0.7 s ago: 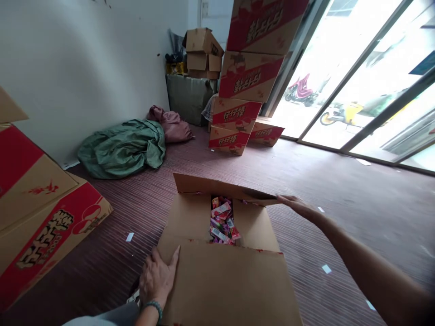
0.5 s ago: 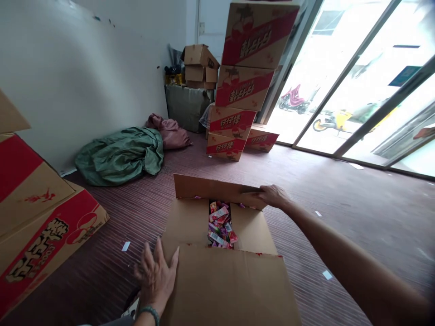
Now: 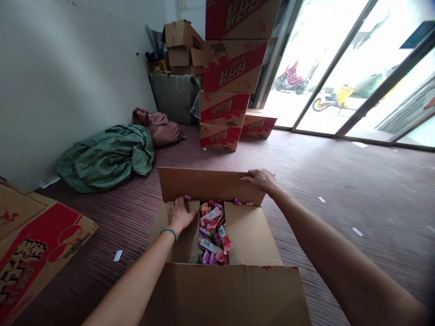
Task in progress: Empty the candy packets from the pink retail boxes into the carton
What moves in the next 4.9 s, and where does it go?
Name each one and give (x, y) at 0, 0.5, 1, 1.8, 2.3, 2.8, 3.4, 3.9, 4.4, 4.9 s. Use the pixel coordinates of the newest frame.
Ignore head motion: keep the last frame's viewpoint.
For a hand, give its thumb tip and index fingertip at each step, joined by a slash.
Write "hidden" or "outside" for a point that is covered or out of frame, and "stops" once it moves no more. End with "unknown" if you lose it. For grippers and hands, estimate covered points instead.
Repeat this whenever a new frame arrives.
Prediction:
large brown cardboard carton of candy: (217, 246) (215, 246) (213, 274) (220, 241) (223, 235) (227, 235) (227, 237) (227, 237) (226, 238) (226, 274)
left hand: (196, 209)/(184, 197) (199, 207)/(192, 202) (188, 237)/(187, 217) unknown
right hand: (241, 178)/(248, 180) (239, 174)/(245, 175) (254, 208)/(252, 209) (241, 170)/(244, 172) (241, 170)/(244, 172) (244, 173)/(247, 176) (245, 174)/(248, 177) (246, 174)/(248, 177) (246, 174)/(248, 178) (254, 213)/(257, 214)

